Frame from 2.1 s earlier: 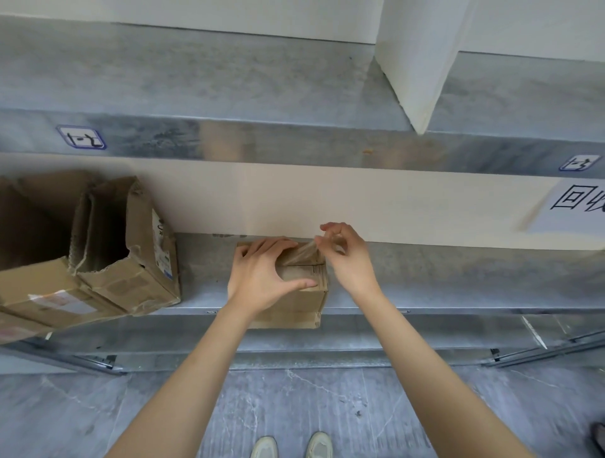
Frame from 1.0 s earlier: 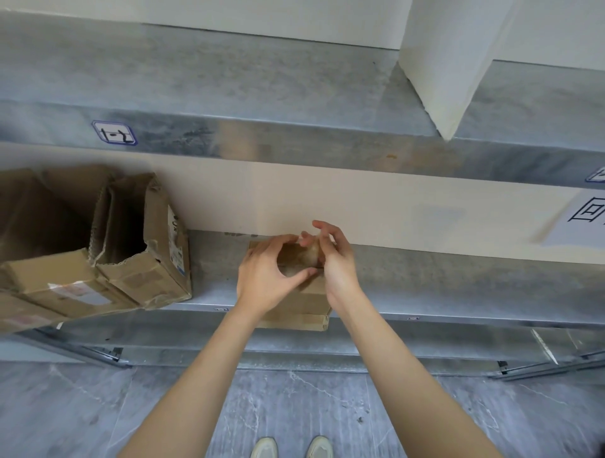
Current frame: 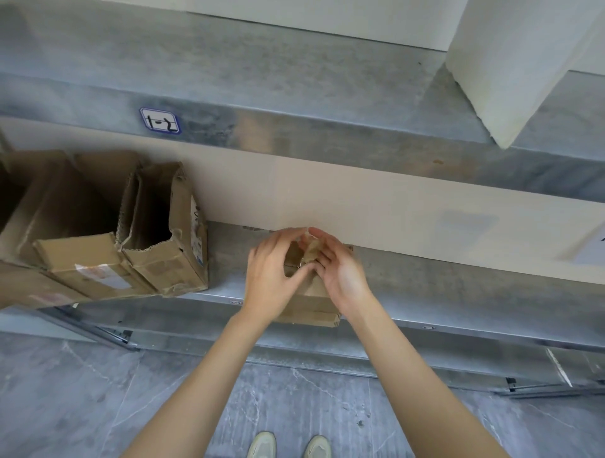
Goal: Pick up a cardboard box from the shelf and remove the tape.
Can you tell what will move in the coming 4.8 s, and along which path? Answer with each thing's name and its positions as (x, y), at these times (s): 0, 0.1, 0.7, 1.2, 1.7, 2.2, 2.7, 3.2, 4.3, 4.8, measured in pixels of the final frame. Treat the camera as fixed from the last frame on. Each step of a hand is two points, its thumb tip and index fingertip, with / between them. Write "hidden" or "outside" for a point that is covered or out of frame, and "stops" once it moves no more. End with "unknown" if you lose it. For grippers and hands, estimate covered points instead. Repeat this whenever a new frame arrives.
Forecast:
crumpled packing tape: (310, 249) (310, 250) (299, 251) (299, 258) (288, 256) (291, 258) (295, 257) (297, 254) (264, 254) (283, 261)
left hand: (313, 262)/(305, 231) (310, 262)/(313, 233) (297, 258)/(308, 243) (295, 261)/(309, 254) (276, 268)/(292, 243) (277, 262)/(289, 250) (276, 269)/(285, 251) (281, 256)/(292, 243) (227, 257)/(258, 247) (283, 253)/(286, 250)
right hand: (325, 239)/(308, 231) (324, 238)/(311, 229) (303, 258)/(300, 232) (310, 263)/(303, 239) (298, 260)/(294, 246) (309, 251)/(293, 245) (314, 255)/(295, 244) (319, 236)/(312, 239) (321, 250)/(305, 231) (314, 250)/(298, 234)

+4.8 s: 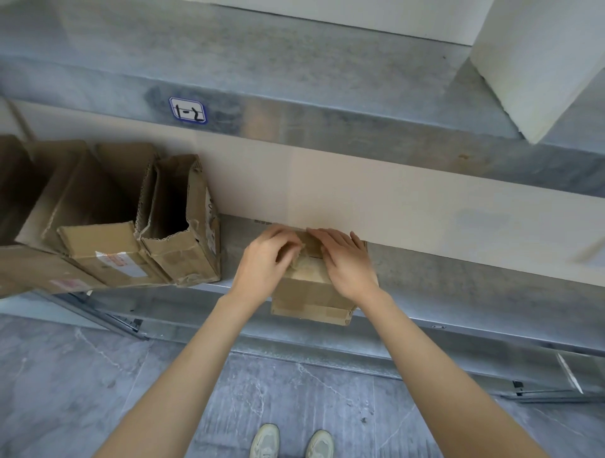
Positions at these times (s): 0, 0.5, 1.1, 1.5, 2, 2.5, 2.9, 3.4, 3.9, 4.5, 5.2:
small brown cardboard box: (314, 280) (314, 278) (314, 280) (314, 280) (314, 276) (313, 276) (312, 276) (306, 285) (302, 294) stops
crumpled packing tape: (296, 255) (281, 247) (297, 251) (294, 252) (268, 243) (262, 242) stops
left hand: (296, 247)/(300, 243) (269, 254)/(278, 240) (292, 256)/(303, 239) (302, 259)/(283, 253) (269, 254)/(262, 244) (261, 249)/(256, 238) (252, 245)/(261, 232) (256, 244)/(262, 233) (257, 246)/(264, 233) (251, 248)/(262, 235) (251, 245)/(263, 234)
right hand: (326, 245)/(311, 228) (314, 247)/(311, 231) (314, 247)/(310, 231) (313, 247)/(310, 232) (314, 247)/(310, 230) (314, 246)/(310, 230) (314, 246)/(309, 230) (295, 251)/(288, 225) (268, 254)/(285, 229) (268, 250)/(288, 232) (271, 253)/(288, 234)

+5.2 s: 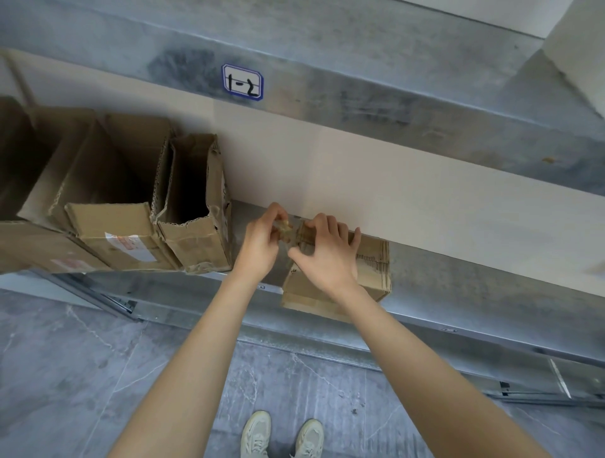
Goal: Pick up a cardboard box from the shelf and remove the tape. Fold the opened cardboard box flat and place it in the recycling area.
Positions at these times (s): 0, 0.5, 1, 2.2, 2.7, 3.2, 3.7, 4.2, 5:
small brown cardboard box: (319, 293) (319, 292) (327, 280) (333, 284) (343, 276) stops
crumpled packing tape: (284, 229) (267, 197) (275, 209) (343, 226) (432, 259) (422, 283) (432, 280) stops
left hand: (268, 236)/(282, 225) (262, 204)/(268, 190) (278, 215)/(278, 200) (334, 263)/(324, 230) (331, 261)/(322, 237) (330, 262)/(322, 237) (330, 260)/(324, 236) (332, 242)/(323, 251) (338, 251)/(332, 240)
right hand: (290, 246)/(308, 226) (290, 246)/(308, 230) (302, 236)/(297, 225) (333, 228)/(336, 209) (426, 255)/(436, 252) (425, 279)/(427, 276) (411, 269)/(405, 262) (385, 255)/(378, 256) (386, 263)/(379, 239)

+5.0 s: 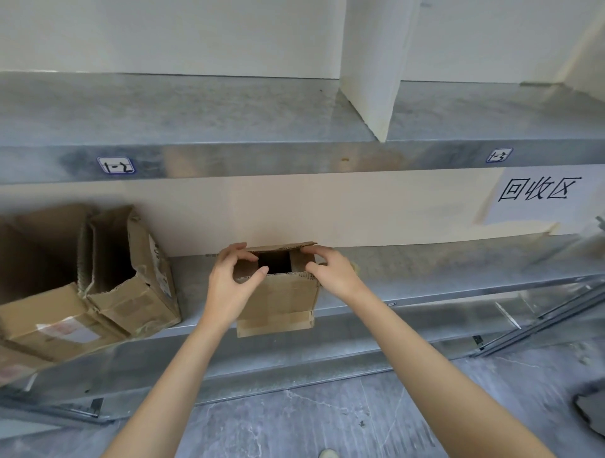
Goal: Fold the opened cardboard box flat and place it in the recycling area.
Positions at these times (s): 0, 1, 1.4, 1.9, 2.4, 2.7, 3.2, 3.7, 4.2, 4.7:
small brown cardboard box: (276, 291) (276, 293) (276, 290) (276, 287) (276, 287) (274, 289) (283, 279) (280, 272) (280, 269) (272, 275)
left hand: (265, 269)/(257, 261) (276, 295)/(272, 275) (271, 287)/(258, 269) (263, 275)/(246, 253) (261, 268)/(241, 252) (257, 265)/(241, 247) (260, 294)/(238, 234) (258, 275)/(216, 230) (259, 267)/(216, 215) (252, 248)/(199, 213)
right hand: (309, 265)/(299, 248) (299, 285)/(286, 261) (289, 280)/(290, 265) (297, 263)/(311, 250) (290, 287)/(305, 248) (297, 290)/(312, 260) (318, 258)/(324, 254) (321, 243)/(327, 239) (320, 244)/(326, 223) (306, 252)/(328, 209)

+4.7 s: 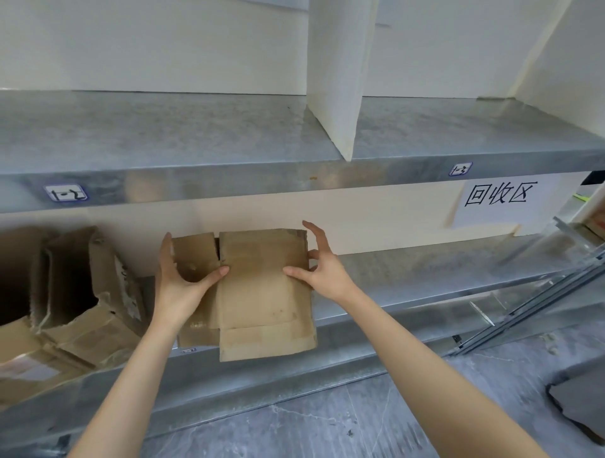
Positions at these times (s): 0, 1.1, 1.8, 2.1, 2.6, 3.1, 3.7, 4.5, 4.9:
small brown cardboard box: (248, 293) (254, 306) (253, 303) (255, 301) (251, 311) (247, 314) (250, 312) (321, 287) (442, 281)
left hand: (226, 266)/(168, 232) (228, 365)/(234, 311) (226, 355)/(239, 304) (226, 352)/(242, 303) (248, 324)/(231, 300) (248, 322)/(225, 295) (250, 322)/(225, 293) (317, 299)/(302, 268) (436, 290)/(409, 254)
right hand: (282, 268)/(303, 222) (290, 307)/(288, 292) (293, 334)/(286, 301) (298, 337)/(287, 300) (282, 329)/(291, 300) (267, 307)/(273, 283) (279, 310)/(289, 290) (362, 291)/(372, 279) (489, 287)/(505, 275)

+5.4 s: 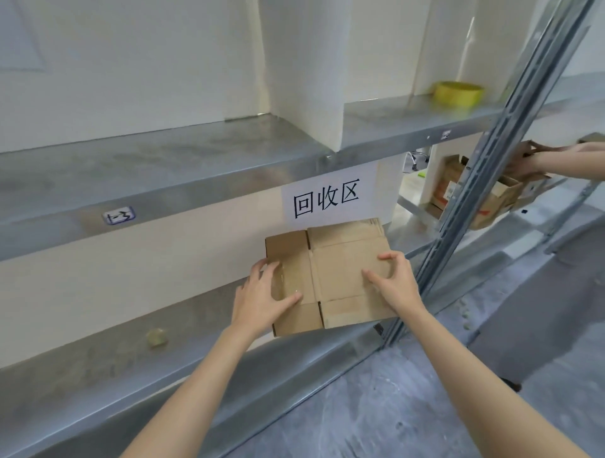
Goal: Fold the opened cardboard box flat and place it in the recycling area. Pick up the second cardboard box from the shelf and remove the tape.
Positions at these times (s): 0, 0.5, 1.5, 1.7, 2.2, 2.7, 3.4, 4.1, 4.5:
small brown cardboard box: (330, 277) (376, 256) (383, 256) (385, 254) (383, 248) (383, 248) hidden hidden hidden
left hand: (300, 291)/(278, 262) (347, 262)/(331, 240) (366, 254)/(341, 245) (365, 249)/(338, 239) (320, 256)/(284, 247) (201, 314)/(139, 306) outside outside outside
right hand: (364, 268)/(379, 257) (401, 244)/(414, 238) (404, 244)/(410, 235) (402, 241)/(401, 230) (335, 237)/(323, 220) (227, 279)/(210, 246) outside outside outside

